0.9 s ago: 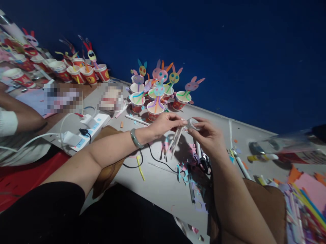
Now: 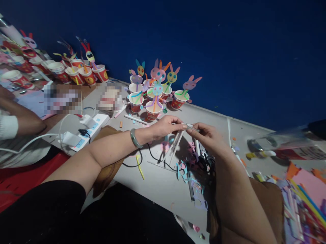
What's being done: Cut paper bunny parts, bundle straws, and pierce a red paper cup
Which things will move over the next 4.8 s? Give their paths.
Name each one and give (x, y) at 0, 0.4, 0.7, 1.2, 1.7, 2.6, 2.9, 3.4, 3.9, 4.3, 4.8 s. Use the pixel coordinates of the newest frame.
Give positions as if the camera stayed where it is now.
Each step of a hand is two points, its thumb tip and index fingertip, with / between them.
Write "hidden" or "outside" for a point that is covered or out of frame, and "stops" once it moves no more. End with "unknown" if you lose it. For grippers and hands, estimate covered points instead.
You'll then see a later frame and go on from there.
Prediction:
bundle of white straws: (174, 145) (174, 148) (175, 147) (177, 140) (177, 142) (182, 147) (183, 149) (186, 150) (188, 150) (185, 164) (186, 166)
roll of clear tape: (191, 127) (195, 131) (192, 129) (189, 120) (189, 123) (194, 123) (195, 123) (198, 124) (197, 124) (205, 137) (205, 139)
black-handled scissors: hidden hidden (201, 155) (201, 155) (202, 156) (205, 165) (195, 163) (197, 160) (214, 151) (231, 141) (220, 141)
left hand: (192, 126)/(183, 128) (192, 131)/(188, 132) (192, 124)/(186, 127) (186, 114)/(181, 117) (186, 116)/(181, 119) (186, 116)/(185, 119) (187, 118)/(187, 120) (188, 119)/(189, 121) (186, 119)/(187, 121) (195, 128)/(192, 131) (196, 133)/(190, 135)
right hand: (185, 130)/(193, 135) (186, 133)/(196, 128) (189, 128)/(196, 127) (237, 140)/(240, 145) (201, 161)/(210, 163) (203, 175)/(203, 176) (198, 171)/(194, 174) (201, 167)/(194, 172) unknown

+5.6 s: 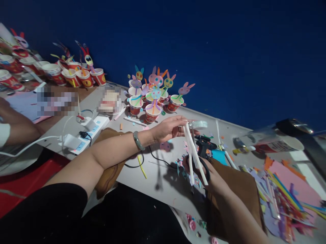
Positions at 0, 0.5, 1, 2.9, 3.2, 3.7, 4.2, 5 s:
bundle of white straws: (193, 152) (193, 155) (193, 155) (187, 164) (187, 165) (183, 161) (179, 159) (180, 152)
roll of clear tape: (199, 125) (200, 127) (200, 126) (198, 131) (198, 132) (197, 138) (194, 143) (194, 136)
black-handled scissors: (196, 153) (193, 145) (193, 145) (218, 133) (224, 135) (225, 154) (204, 169) hidden
left hand: (192, 120)/(190, 124) (192, 123)/(188, 125) (193, 123)/(190, 125) (199, 138)/(191, 140) (198, 134)/(191, 138) (194, 128)/(188, 132) (192, 131)/(187, 133) (188, 124)/(181, 126)
right hand: (192, 163)/(190, 170) (196, 149)/(185, 161) (196, 149)/(187, 160) (200, 130)/(213, 130) (203, 132)/(216, 134) (201, 143)/(214, 145) (203, 153)/(202, 155) unknown

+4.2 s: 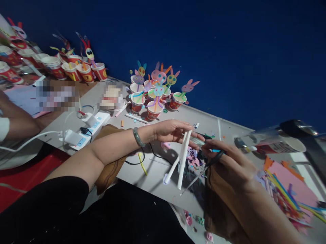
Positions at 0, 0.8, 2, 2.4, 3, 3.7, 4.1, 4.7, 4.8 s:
bundle of white straws: (182, 158) (182, 150) (183, 158) (185, 149) (182, 150) stops
roll of clear tape: (198, 142) (199, 135) (203, 134) hidden hidden hidden hidden hidden hidden
black-handled scissors: (206, 168) hidden (222, 129) (214, 128) (207, 127) (224, 129) (221, 143) (227, 149) (228, 148)
left hand: (196, 130)/(191, 132) (191, 122)/(184, 125) (198, 127)/(190, 130) (193, 123)/(188, 126) (193, 126)/(189, 128) stops

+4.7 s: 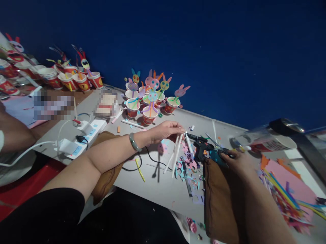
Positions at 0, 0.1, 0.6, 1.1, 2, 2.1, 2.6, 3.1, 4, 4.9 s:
bundle of white straws: (176, 153) (176, 153) (177, 153) (178, 150) (174, 146) (174, 145) (175, 150) (173, 144) (169, 136) (169, 142)
black-handled scissors: (222, 150) (223, 149) (200, 134) (198, 131) (195, 131) (195, 131) (195, 132) (195, 131) (188, 138) (198, 144)
left hand: (187, 130)/(183, 133) (188, 130)/(183, 132) (194, 134)/(187, 135) (193, 135)/(186, 135) (186, 136)/(180, 128) (186, 137)/(181, 129) (187, 141)/(187, 133) (187, 136)/(182, 133) (179, 122)/(175, 123) (180, 127)/(176, 129)
right hand: (221, 152)/(225, 156) (223, 152)/(228, 157) (192, 137)/(189, 139) (188, 136)/(190, 142) (184, 136)/(184, 138) (184, 136)/(184, 138) (186, 137)/(186, 139) (185, 137)/(185, 137) (187, 144)/(193, 148) (198, 150)/(204, 154)

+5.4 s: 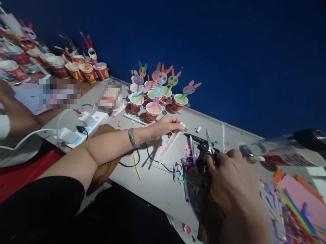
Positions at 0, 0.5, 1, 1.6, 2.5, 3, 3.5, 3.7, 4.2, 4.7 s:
bundle of white straws: (170, 143) (170, 144) (170, 147) (174, 147) (193, 141) (191, 140) (182, 143) (177, 146) (173, 129) (173, 132)
black-handled scissors: (211, 150) (184, 163) (212, 161) hidden hidden hidden (211, 163) stops
left hand: (184, 128)/(180, 129) (185, 128)/(180, 130) (187, 129)/(181, 130) (190, 129)/(182, 128) (188, 149)/(194, 138) (193, 137)/(187, 132) (195, 137)/(196, 138) (197, 136)/(196, 141) (179, 111)/(177, 127) (177, 109)/(175, 121)
right hand: (206, 154)/(213, 161) (188, 167)/(193, 172) (209, 164)/(217, 172) (173, 143)/(178, 148) (192, 138)/(191, 143) (186, 140)/(186, 145) (177, 145)/(179, 151) (174, 146)/(176, 153) (175, 148)/(179, 144) (178, 147)/(173, 138)

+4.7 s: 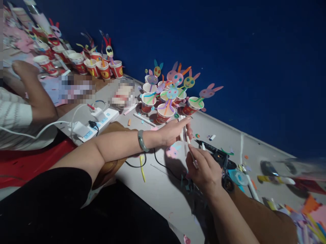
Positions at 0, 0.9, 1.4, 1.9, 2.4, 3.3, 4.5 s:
bundle of white straws: (185, 138) (188, 142) (194, 145) (194, 144) (193, 141) (193, 139) (205, 140)
left hand: (193, 113)/(188, 126) (201, 126)/(194, 138) unknown
right hand: (189, 155)/(185, 144) (189, 151)/(188, 151) (193, 147)/(192, 155) (193, 150)/(190, 152) (192, 150)/(185, 150) (193, 148)/(187, 154) (199, 145)/(188, 149)

